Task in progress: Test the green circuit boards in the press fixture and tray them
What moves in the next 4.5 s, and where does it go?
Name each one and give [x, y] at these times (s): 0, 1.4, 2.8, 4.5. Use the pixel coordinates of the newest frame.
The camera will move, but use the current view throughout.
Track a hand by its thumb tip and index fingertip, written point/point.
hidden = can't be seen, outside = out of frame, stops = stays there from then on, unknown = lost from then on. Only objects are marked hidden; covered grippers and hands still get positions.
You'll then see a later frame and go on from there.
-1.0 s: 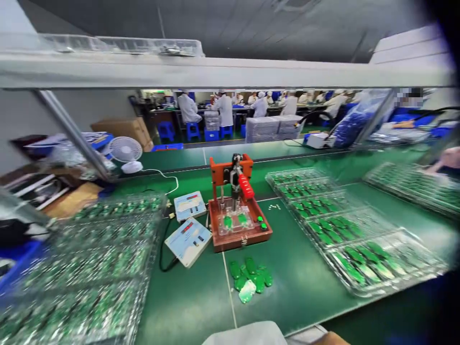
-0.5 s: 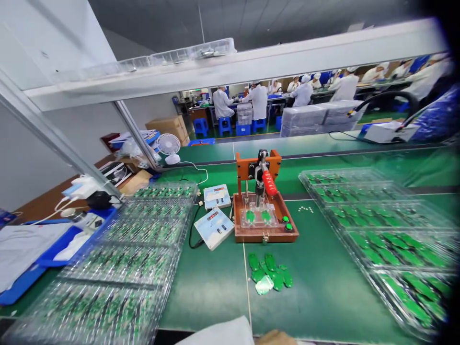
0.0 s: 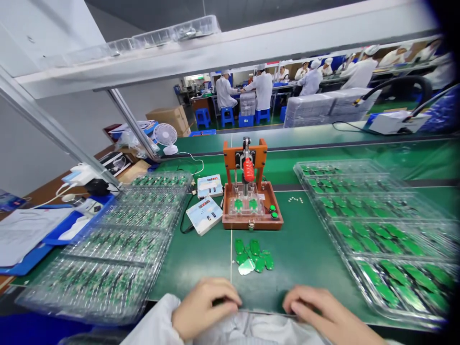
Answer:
left hand: [239, 304]/[243, 308] [210, 217]/[208, 191] [190, 180]/[188, 183] [193, 182]/[190, 184]
right hand: [289, 304]/[289, 320] [265, 242]/[262, 244] [272, 227]/[267, 224] unknown

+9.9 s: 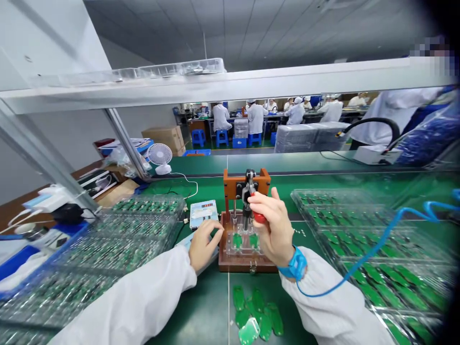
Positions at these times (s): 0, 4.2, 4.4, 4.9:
red-handled press lever: [257, 211] [248, 151] stops
left hand: [221, 229]/[222, 234] [232, 302]/[239, 299] [238, 312]/[240, 295] [238, 314]/[243, 298]

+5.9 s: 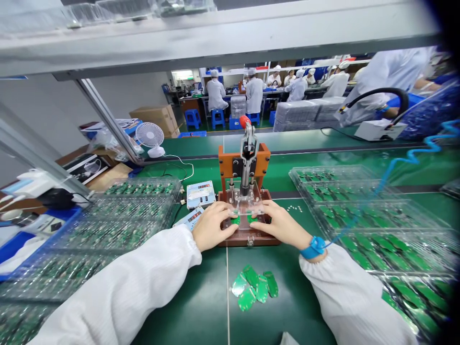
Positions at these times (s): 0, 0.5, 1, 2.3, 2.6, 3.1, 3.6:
red-handled press lever: [245, 123] [245, 123] [247, 115] [251, 178] [249, 178] [246, 179] [247, 183]
left hand: [236, 225]/[237, 220] [204, 212]/[208, 209] [191, 205]/[195, 203] [201, 215]/[201, 202] [210, 228]/[207, 198] [208, 232]/[207, 200] [202, 235]/[201, 200]
right hand: [252, 223]/[248, 211] [284, 185]/[278, 180] [240, 93]/[235, 104] [257, 203]/[249, 191] [259, 201]/[250, 191] [263, 198]/[255, 193] [263, 199]/[256, 193]

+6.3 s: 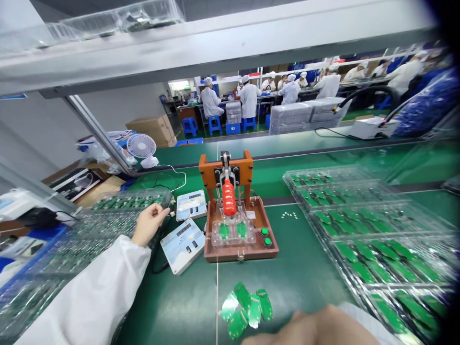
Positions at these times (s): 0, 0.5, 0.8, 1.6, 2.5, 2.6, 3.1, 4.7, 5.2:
red-handled press lever: [229, 196] [229, 196] [229, 196] [239, 199] [240, 196] [244, 191] [226, 130] [222, 131] [222, 131]

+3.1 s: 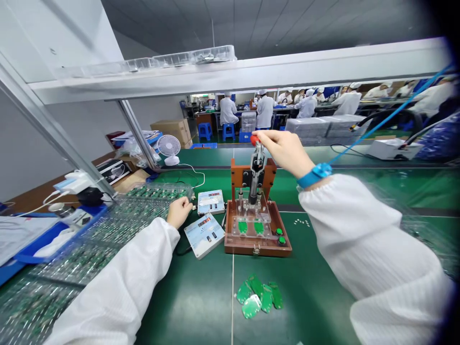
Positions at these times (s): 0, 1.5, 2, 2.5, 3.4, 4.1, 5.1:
green circuit board: hidden hidden hidden hidden [243, 296] [239, 296] [243, 229]
green circuit board: hidden hidden hidden hidden [267, 300] [262, 228] [259, 229]
right hand: [260, 135]/[254, 139] [386, 258]/[382, 256] [448, 265]/[455, 271] [424, 235]/[434, 244] [269, 318]/[266, 296] [265, 234]/[262, 225] [263, 236]/[257, 228]

